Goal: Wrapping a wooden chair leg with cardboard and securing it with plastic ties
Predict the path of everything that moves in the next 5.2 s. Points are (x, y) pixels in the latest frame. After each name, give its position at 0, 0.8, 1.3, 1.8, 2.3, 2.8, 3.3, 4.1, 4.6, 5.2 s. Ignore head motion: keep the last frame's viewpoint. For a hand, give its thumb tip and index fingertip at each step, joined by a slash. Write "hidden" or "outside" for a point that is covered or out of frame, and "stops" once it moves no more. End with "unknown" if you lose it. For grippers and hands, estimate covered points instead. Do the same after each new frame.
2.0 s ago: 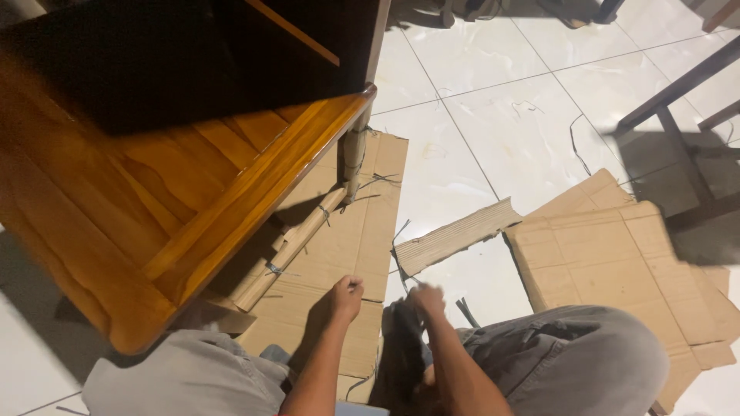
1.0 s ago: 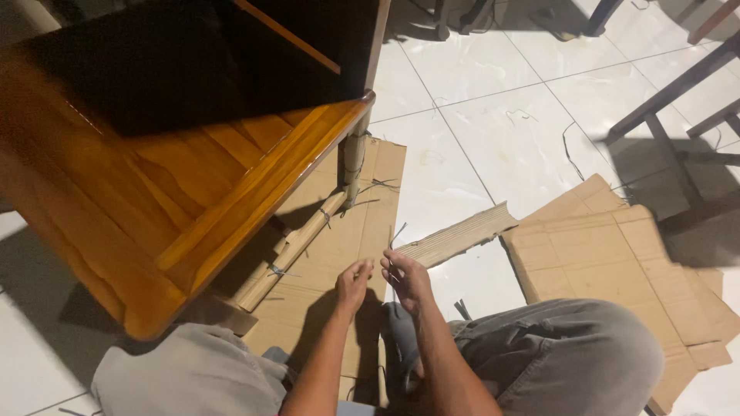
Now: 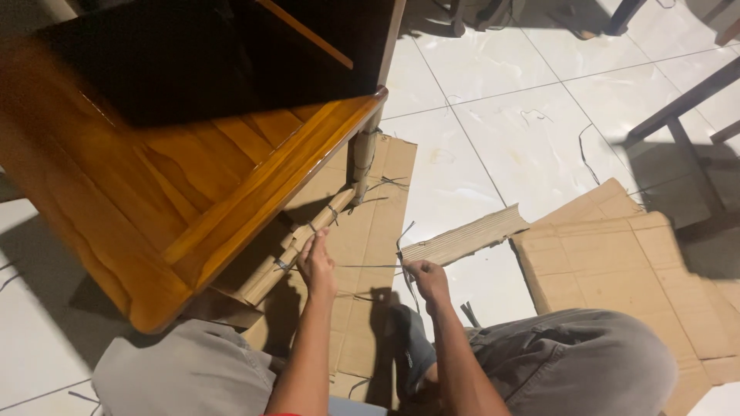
short dark plastic tie: (364, 266) (313, 294) (281, 331) (315, 296) (337, 240) (325, 234) (326, 234) (323, 227) (322, 223) (321, 237)
left hand: (320, 229)/(325, 226) (302, 270)/(303, 265) (257, 308)/(254, 308) (294, 281)/(295, 274) (319, 234)/(314, 225) (305, 216)/(299, 220) (301, 227)/(292, 217) (308, 246)/(303, 233) (312, 249)/(307, 237) (303, 240)/(301, 232)
right hand: (404, 265)/(406, 269) (316, 292)/(320, 299) (288, 324)/(292, 328) (332, 295)/(331, 300) (346, 250)/(347, 256) (322, 227)/(324, 229) (322, 224)/(323, 228) (306, 210)/(312, 220) (330, 192)/(326, 202) (317, 238)/(321, 212)

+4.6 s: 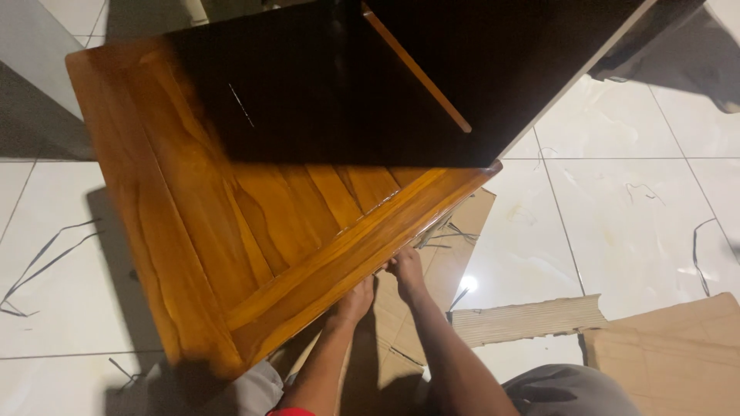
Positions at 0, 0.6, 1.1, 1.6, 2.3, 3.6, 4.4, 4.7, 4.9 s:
short dark plastic tie: (385, 266) (380, 279) (378, 279) (375, 279) (378, 275) stops
left hand: (365, 284)/(363, 269) (361, 278)/(361, 267) (357, 272)/(356, 266) (356, 270)/(356, 268) (363, 272)/(369, 263) (368, 275)/(372, 268) (375, 277)/(373, 268) (378, 276)/(377, 263) (360, 273)/(370, 258)
right hand: (406, 243)/(399, 252) (376, 280)/(386, 252) (379, 282)/(375, 280) (382, 284)/(377, 287) (384, 285)/(388, 289) (383, 274)/(385, 276) stops

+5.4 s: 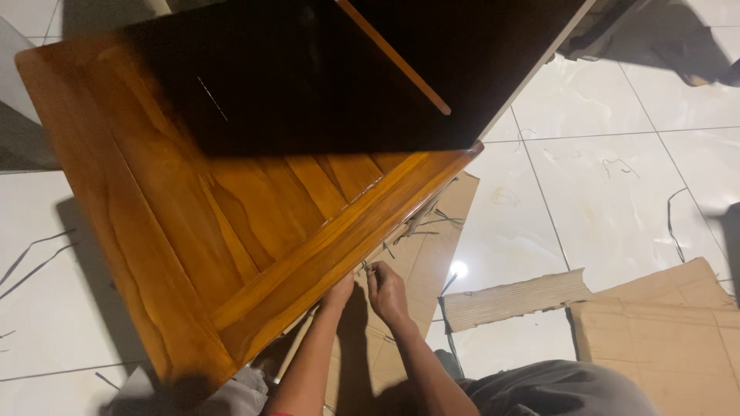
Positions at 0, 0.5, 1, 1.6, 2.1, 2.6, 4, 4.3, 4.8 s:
left hand: (350, 266)/(358, 251) (352, 267)/(359, 251) (352, 267)/(359, 250) (351, 267)/(356, 251) (347, 270)/(352, 252) (344, 269)/(348, 250) (346, 274)/(350, 257) stops

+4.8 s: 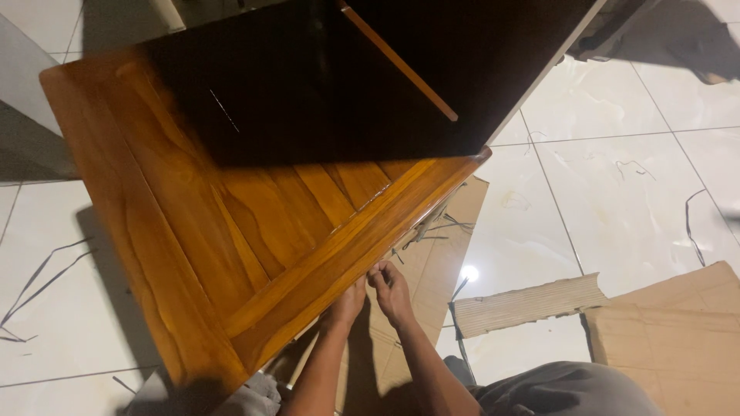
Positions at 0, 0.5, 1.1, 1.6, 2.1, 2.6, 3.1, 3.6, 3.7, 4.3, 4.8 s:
wooden chair: (258, 180) (258, 180) (258, 180) (258, 180) (258, 180) (258, 180) (258, 180) (258, 180) (258, 180) (258, 180) (230, 194)
left hand: (359, 284)/(357, 267) (362, 274)/(349, 262) (355, 280)/(351, 266) (358, 280)/(352, 271) (359, 266)/(359, 262) (385, 309)/(383, 290) (384, 341)/(384, 341) (338, 370)/(341, 367) (327, 377)/(330, 374) (255, 406)/(254, 396) outside/(142, 339)
right hand: (373, 270)/(370, 274) (370, 270)/(368, 270) (376, 272)/(375, 275) (378, 278)/(376, 281) (383, 295)/(386, 296) (398, 328)/(401, 326) (389, 339)/(394, 340) (345, 362)/(350, 363) (332, 369)/(339, 368) (302, 371)/(302, 370) (371, 276)/(389, 244)

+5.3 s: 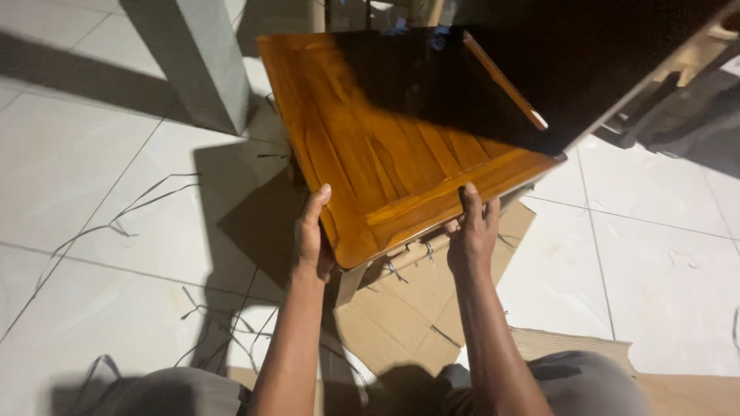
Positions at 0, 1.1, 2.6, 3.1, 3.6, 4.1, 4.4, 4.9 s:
corrugated cardboard strip: (561, 348) (561, 348) (433, 310) (433, 297) (393, 290) (370, 275) stops
left hand: (332, 186)/(326, 182) (339, 292)/(337, 293) (439, 306)/(438, 303) (434, 317)/(432, 301) (403, 313)/(391, 309) (366, 286)/(353, 289) (365, 286)/(358, 286) (398, 274)/(378, 246)
right hand: (469, 187)/(480, 182) (475, 308)/(482, 313) (441, 343)/(438, 337) (442, 314)/(437, 303) (417, 286)/(400, 283) (399, 277)/(394, 269) (383, 284)/(393, 265) (383, 291)/(390, 272)

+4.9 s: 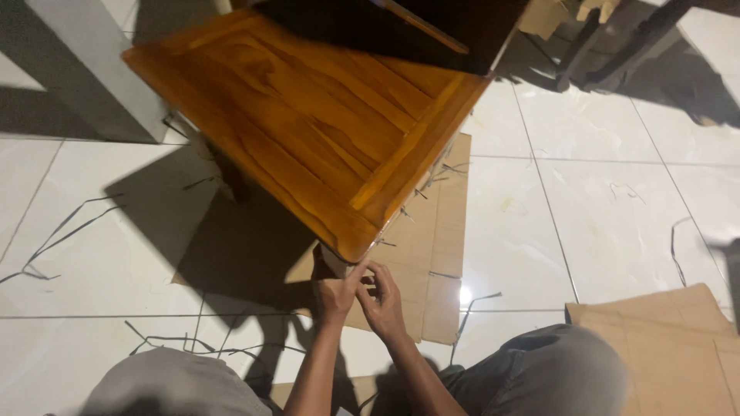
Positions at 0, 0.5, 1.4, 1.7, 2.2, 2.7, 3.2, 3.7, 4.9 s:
corrugated cardboard strip: (339, 266) (339, 269) (347, 276) (339, 267) (341, 263) (339, 248) (349, 250) (347, 254) (338, 268)
long bent dark plastic tie: (467, 314) (467, 314) (479, 315) (448, 315) (438, 323) (397, 275) (379, 304) (382, 315) (389, 297)
left hand: (368, 266)/(341, 241) (365, 273)/(324, 276) (371, 285)/(344, 290) (359, 274)/(337, 282) (359, 266)/(342, 281) (374, 245)/(352, 240) (389, 249)/(358, 227) (377, 263)/(350, 222) (326, 245)/(329, 240)
right hand: (356, 286)/(360, 264) (437, 307)/(440, 305) (469, 328)/(465, 325) (451, 331)/(465, 328) (434, 334)/(453, 340) (393, 278)/(393, 284) (386, 247)/(380, 238) (366, 264)/(360, 256) (344, 266)/(348, 248)

